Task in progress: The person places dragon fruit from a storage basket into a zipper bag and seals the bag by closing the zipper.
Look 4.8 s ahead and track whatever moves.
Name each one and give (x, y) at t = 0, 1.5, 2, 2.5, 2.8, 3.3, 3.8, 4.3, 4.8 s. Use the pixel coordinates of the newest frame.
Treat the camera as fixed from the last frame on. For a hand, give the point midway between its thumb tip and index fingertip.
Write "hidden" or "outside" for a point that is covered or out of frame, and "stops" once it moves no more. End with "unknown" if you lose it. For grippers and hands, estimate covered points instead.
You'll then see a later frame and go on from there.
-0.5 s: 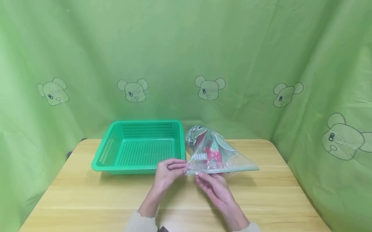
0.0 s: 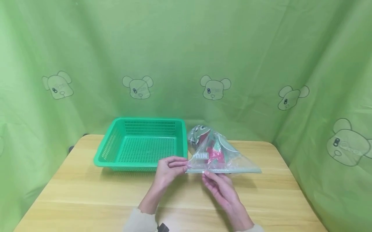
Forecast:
right hand: (217, 169) (239, 166) (248, 167) (252, 167) (253, 167) (255, 167) (255, 166) (257, 166) (260, 167)

